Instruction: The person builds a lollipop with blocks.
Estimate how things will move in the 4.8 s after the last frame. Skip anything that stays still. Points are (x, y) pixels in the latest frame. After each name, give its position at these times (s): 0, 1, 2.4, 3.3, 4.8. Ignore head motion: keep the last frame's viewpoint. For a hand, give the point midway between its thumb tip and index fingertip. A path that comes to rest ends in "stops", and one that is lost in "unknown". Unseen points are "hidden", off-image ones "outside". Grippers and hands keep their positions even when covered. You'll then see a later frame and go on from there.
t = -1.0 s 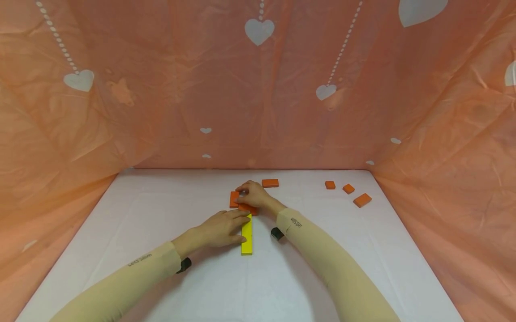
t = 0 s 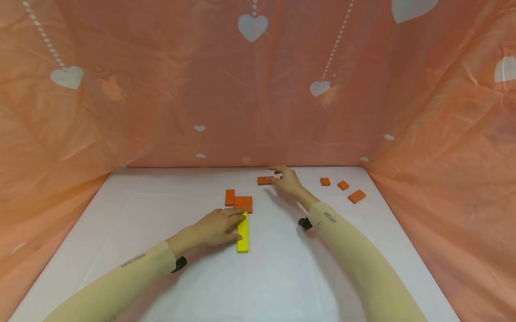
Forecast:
orange rectangular block: (265, 181) (265, 185) (263, 197) (257, 197) (256, 198)
right hand: (264, 174) (265, 185) (260, 199) (254, 198) (254, 198)

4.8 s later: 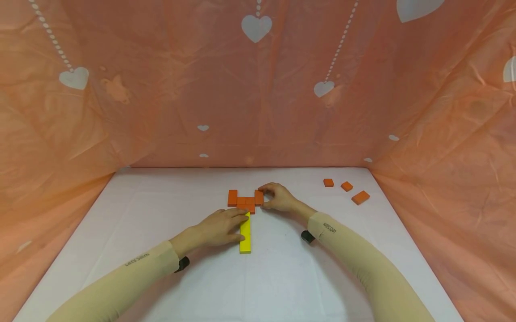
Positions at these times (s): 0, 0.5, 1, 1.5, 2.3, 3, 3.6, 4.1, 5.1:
small orange square block: (328, 182) (328, 182) (328, 182) (328, 182) (328, 181) (320, 179) (275, 176) (251, 182) (244, 190)
left hand: (243, 230) (243, 229) (243, 228) (240, 217) stops
right hand: (256, 198) (256, 197) (269, 186) (322, 175) (325, 180) (318, 178) (272, 176) (248, 183) (240, 188)

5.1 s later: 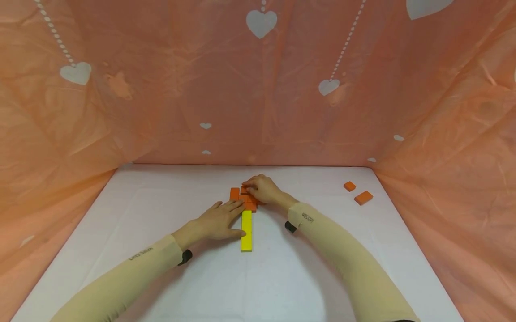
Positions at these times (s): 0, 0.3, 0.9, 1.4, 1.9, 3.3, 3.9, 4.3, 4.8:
small orange square block: (349, 186) (349, 186) (349, 186) (349, 186) (349, 186) (349, 186) (348, 186) (341, 183) (316, 173)
right hand: (242, 187) (244, 187) (242, 189) (241, 190) (241, 188) (347, 182) (346, 186) (338, 182) (315, 173)

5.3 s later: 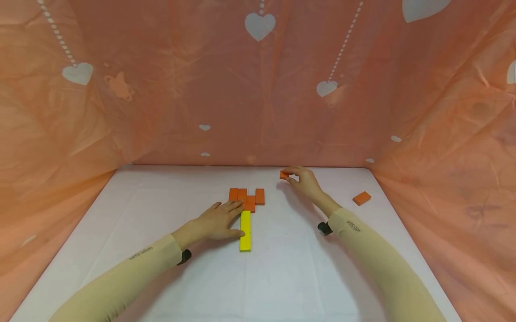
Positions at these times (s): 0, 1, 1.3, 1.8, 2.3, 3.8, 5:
small orange square block: (285, 175) (251, 187) stops
right hand: (282, 175) (247, 187) (247, 189) (247, 191) (247, 191) (356, 189) (361, 199)

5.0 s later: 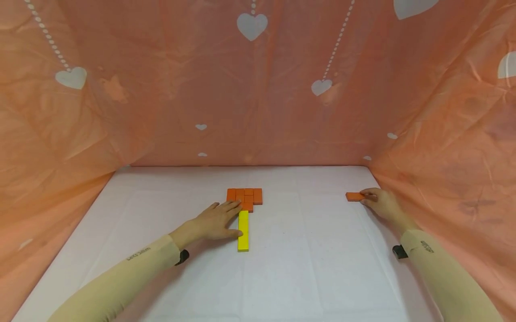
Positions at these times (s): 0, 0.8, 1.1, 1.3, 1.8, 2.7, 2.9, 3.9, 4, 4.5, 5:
orange rectangular block: (355, 196) (322, 180) (297, 175) (283, 172) (256, 173) (244, 184) stops
right hand: (358, 197) (326, 182) (300, 176) (285, 172) (258, 174) (245, 183) stops

